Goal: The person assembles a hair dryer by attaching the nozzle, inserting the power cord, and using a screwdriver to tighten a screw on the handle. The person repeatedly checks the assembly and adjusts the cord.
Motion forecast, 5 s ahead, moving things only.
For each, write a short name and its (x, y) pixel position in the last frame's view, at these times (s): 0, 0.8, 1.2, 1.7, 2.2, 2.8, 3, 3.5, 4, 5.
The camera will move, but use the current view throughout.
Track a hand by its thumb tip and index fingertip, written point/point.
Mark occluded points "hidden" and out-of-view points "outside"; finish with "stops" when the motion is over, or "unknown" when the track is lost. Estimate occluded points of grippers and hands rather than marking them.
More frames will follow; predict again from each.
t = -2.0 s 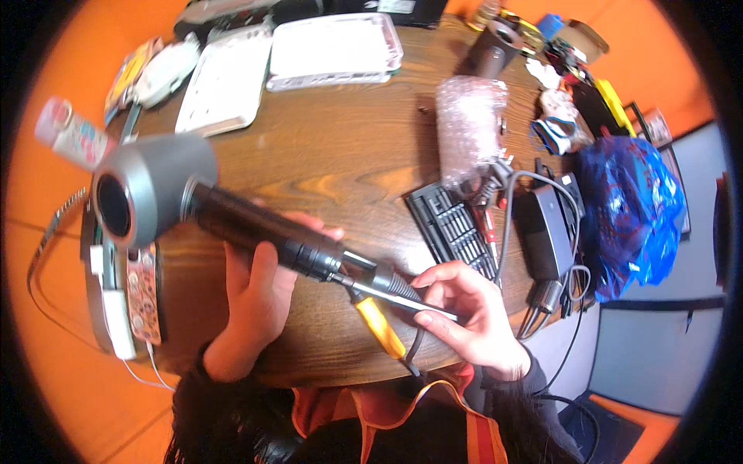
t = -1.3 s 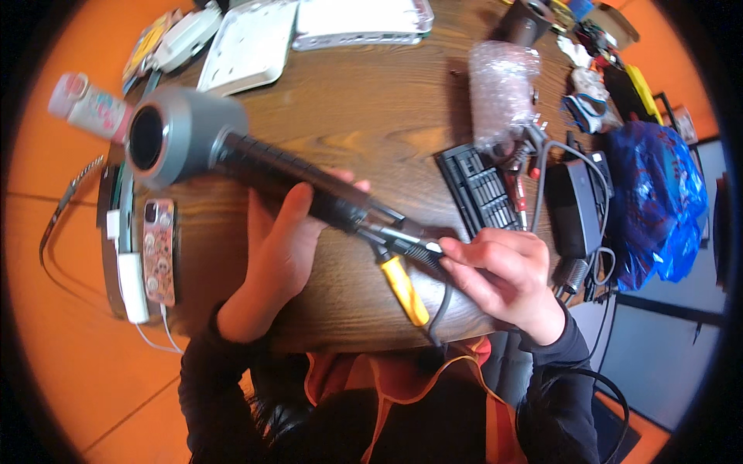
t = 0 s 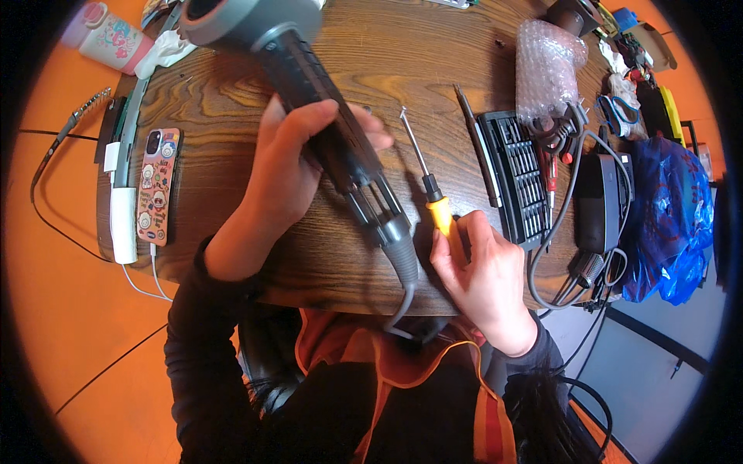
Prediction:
grey and black hair dryer: (304, 84) (297, 87) (299, 91) (305, 93) (293, 93) (277, 94) (281, 92) (278, 96) stops
yellow-handled screwdriver: (434, 195) (509, 234) (494, 205) (451, 233) (445, 233) (443, 221) (452, 232) (459, 236) (459, 229) (463, 231)
left hand: (320, 100)/(343, 97) (320, 80)/(329, 83) (321, 84)/(340, 93) (328, 89)/(334, 96) (317, 92)/(323, 95) (307, 94)/(303, 94) (330, 105)/(311, 92) (335, 109)/(311, 91) (310, 104)/(313, 101) (327, 110)/(308, 96)
right hand: (437, 236)/(463, 240) (506, 264)/(513, 232) (481, 241)/(495, 205) (470, 261)/(470, 225) (468, 268)/(466, 230) (468, 253)/(452, 228) (488, 261)/(480, 224) (491, 274)/(489, 242) (478, 263)/(487, 237) (487, 267)/(497, 248)

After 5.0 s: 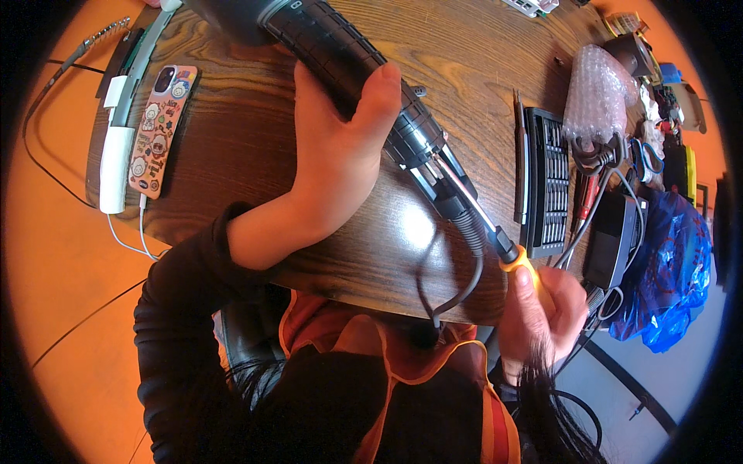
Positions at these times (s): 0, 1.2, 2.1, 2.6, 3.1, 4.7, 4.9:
yellow-handled screwdriver: (502, 244) (488, 247) (497, 240) (501, 230) (508, 223) (494, 246) (506, 243)
left hand: (392, 79)/(365, 58) (399, 88)/(370, 63) (406, 93)/(370, 60) (403, 90)/(370, 59) (399, 88)/(371, 60) (393, 83)/(367, 59) (396, 83)/(369, 58)
right hand: (509, 282)/(529, 267) (492, 283)/(508, 251) (493, 266)/(524, 221) (502, 255)/(519, 222) (506, 256)/(524, 218) (501, 281)/(516, 258) (504, 279)/(531, 254)

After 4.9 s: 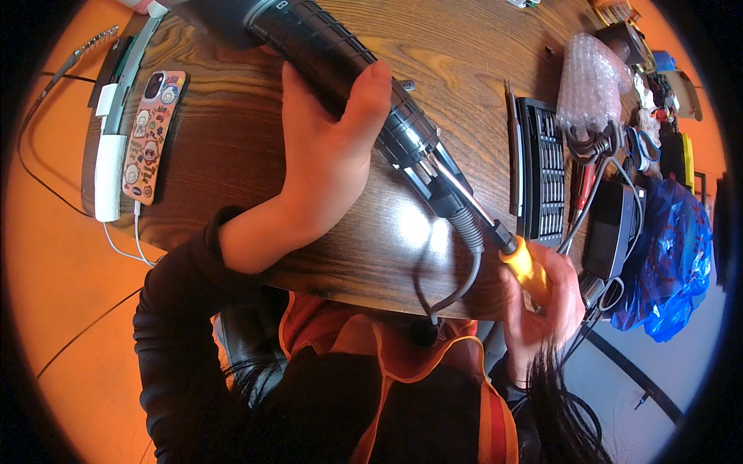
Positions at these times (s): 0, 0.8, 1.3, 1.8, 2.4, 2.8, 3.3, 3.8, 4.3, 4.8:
grey and black hair dryer: (320, 53) (322, 54) (322, 54) (322, 55) (321, 57) (321, 59) (323, 56) (323, 55) (295, 39) (297, 43)
yellow-handled screwdriver: (503, 237) (510, 226) (519, 228) (506, 236) (492, 236) (496, 243) (499, 237) (506, 239) (504, 217) (510, 223)
right hand: (502, 273)/(528, 247) (519, 252)/(540, 233) (524, 253)/(546, 239) (510, 264)/(534, 245) (503, 276)/(521, 240) (490, 282)/(523, 255) (495, 276)/(521, 236) (517, 292)/(563, 248) (519, 276)/(546, 246) (544, 265)/(552, 252)

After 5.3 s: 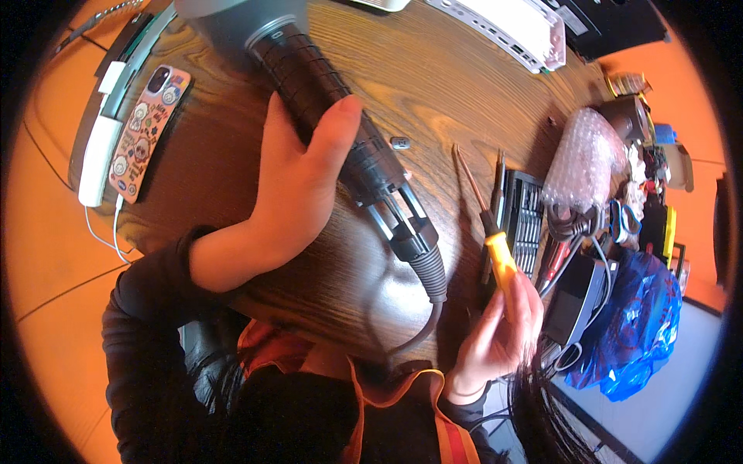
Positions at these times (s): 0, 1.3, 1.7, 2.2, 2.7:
grey and black hair dryer: (309, 84) (352, 78) (404, 118) (416, 155) (436, 144)
yellow-handled screwdriver: (490, 225) (473, 227) stops
left hand: (347, 103)/(336, 95) (375, 93)/(379, 97) (412, 138)/(447, 128) (432, 164)/(446, 191) (471, 112)/(469, 169)
right hand: (497, 292)/(516, 272) (486, 116)/(493, 115) (542, 221)/(559, 201) (517, 263)/(519, 259) (458, 307)/(479, 299)

